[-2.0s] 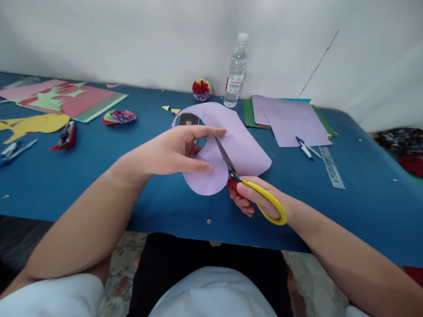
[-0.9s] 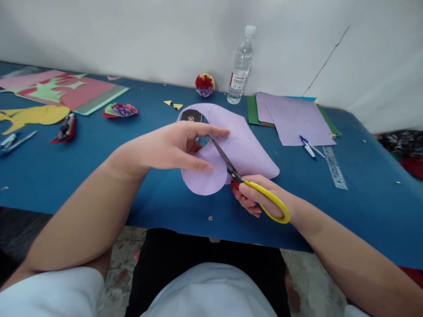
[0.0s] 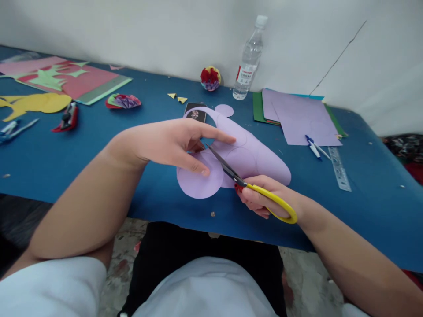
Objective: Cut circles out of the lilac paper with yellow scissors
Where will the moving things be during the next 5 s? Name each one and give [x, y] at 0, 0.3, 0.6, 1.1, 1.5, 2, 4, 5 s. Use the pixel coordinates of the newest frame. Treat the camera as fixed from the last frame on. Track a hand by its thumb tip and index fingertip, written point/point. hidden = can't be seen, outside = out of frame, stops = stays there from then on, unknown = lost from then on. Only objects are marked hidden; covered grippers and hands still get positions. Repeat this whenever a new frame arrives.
yellow-handled scissors: [245, 184] [243, 185] [244, 185] [245, 181] [246, 182] [248, 185] [246, 189] [243, 195]
lilac sheet with traced circles and holes: [248, 157] [248, 157] [248, 159] [250, 156] [249, 159] [252, 157] [268, 151] [285, 158]
lilac paper circle: [200, 174] [200, 175] [199, 175] [201, 169] [202, 169] [201, 178] [199, 184] [190, 193]
left hand: [210, 172]/[237, 143] [210, 172]/[235, 144] [209, 175]/[235, 145] [211, 165]/[230, 144] [211, 160]/[221, 147] [210, 166]/[225, 154] [205, 175]/[224, 163] [196, 179]/[224, 175]
right hand: [234, 190]/[248, 202] [235, 192]/[249, 202] [235, 193]/[250, 204] [234, 189]/[250, 198] [233, 190]/[250, 198] [239, 196]/[251, 204] [240, 200]/[255, 207] [236, 213]/[252, 212]

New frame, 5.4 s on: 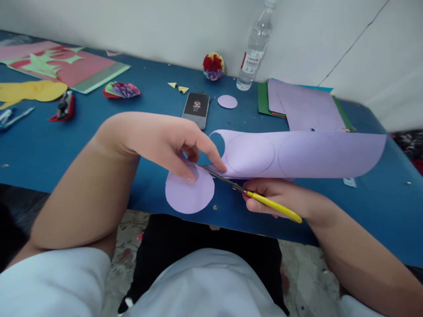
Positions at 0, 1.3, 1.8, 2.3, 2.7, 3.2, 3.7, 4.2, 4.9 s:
yellow-handled scissors: [245, 192] [245, 191] [245, 194] [245, 194] [256, 171] [262, 161] [261, 161] [261, 165] [260, 164]
lilac sheet with traced circles and holes: [291, 155] hidden hidden [288, 154] [256, 135] [241, 147] [226, 159] [225, 159] [228, 163]
lilac paper circle: [190, 188] hidden hidden [184, 192] [206, 145] [210, 130] [215, 114] [213, 115] [219, 130]
right hand: [239, 208]/[252, 208] [239, 209]/[252, 208] [239, 211]/[257, 209] [238, 212]/[255, 208] [245, 183]/[257, 188] [252, 167]/[256, 178] [252, 167]/[255, 180] [258, 169]/[255, 181] [258, 168]/[251, 181]

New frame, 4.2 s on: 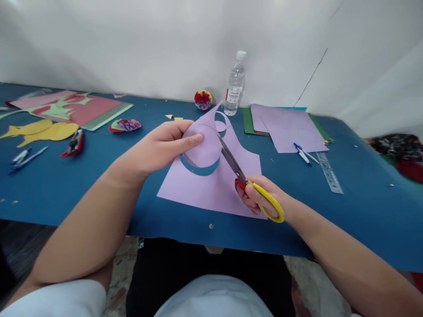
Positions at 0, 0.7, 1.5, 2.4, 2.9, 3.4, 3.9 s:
lilac paper circle: [202, 146] [208, 157] [206, 156] [205, 157] [203, 157] [202, 154] [201, 153]
left hand: [211, 140]/[205, 147] [218, 152]/[212, 159] [214, 153]/[205, 160] [212, 154]/[205, 159] [211, 151]/[203, 158] [212, 148]/[199, 157] [212, 148]/[200, 154]

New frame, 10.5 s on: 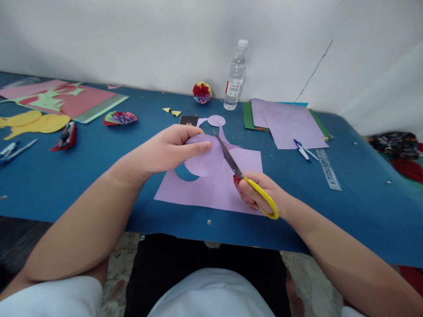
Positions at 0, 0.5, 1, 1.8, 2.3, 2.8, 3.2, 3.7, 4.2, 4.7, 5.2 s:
yellow-handled scissors: [243, 177] [242, 177] [243, 177] [242, 177] [241, 177] [243, 170] [245, 168] [242, 167] [242, 166] [245, 165] [248, 164]
lilac sheet with traced circles and holes: [213, 180] [213, 180] [212, 179] [213, 180] [212, 180] [216, 177] [216, 177] [216, 177] [216, 177] [217, 180] [224, 223]
lilac paper circle: [202, 156] [202, 156] [201, 154] [201, 156] [200, 156] [199, 147] [200, 136] [215, 118] [218, 118] stops
left hand: [214, 146]/[206, 156] [213, 145]/[205, 155] [214, 144]/[206, 153] [213, 147]/[208, 154] [212, 147]/[207, 155] [204, 138]/[202, 143] [194, 138]/[194, 130] [208, 120]/[207, 115] [212, 120]/[208, 115] [215, 156]/[207, 149] [197, 189]/[199, 192]
right hand: [236, 181]/[243, 194] [236, 181]/[243, 193] [234, 180]/[244, 193] [232, 183]/[241, 193] [231, 183]/[243, 195] [234, 170]/[243, 187] [231, 169]/[242, 184] [228, 168]/[240, 182] [227, 167]/[240, 180] [232, 165]/[243, 180] [234, 166]/[246, 180]

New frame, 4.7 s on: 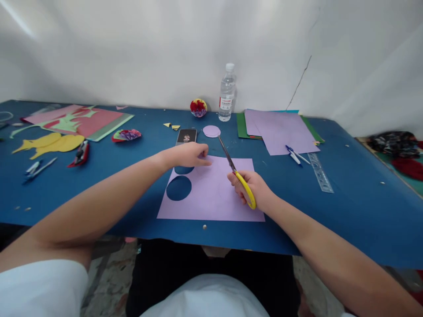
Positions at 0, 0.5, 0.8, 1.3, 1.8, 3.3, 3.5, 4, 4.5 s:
yellow-handled scissors: [235, 172] [237, 170] [239, 170] [233, 178] [232, 183] [238, 173] [234, 179] stops
lilac sheet with traced circles and holes: [211, 187] [216, 227] [219, 201] [213, 154] [179, 91] hidden [174, 116] [188, 129] [163, 118]
left hand: [210, 164]/[202, 159] [191, 196]/[194, 199] [198, 184]/[205, 190] [197, 161]/[207, 147] [193, 139]/[187, 132] unknown
right hand: [223, 172]/[235, 186] [222, 173]/[237, 186] [224, 171]/[239, 185] [220, 183]/[234, 191] [218, 190]/[231, 195] [223, 176]/[235, 185] [220, 182]/[235, 188] [219, 187]/[230, 190] [220, 184]/[229, 189]

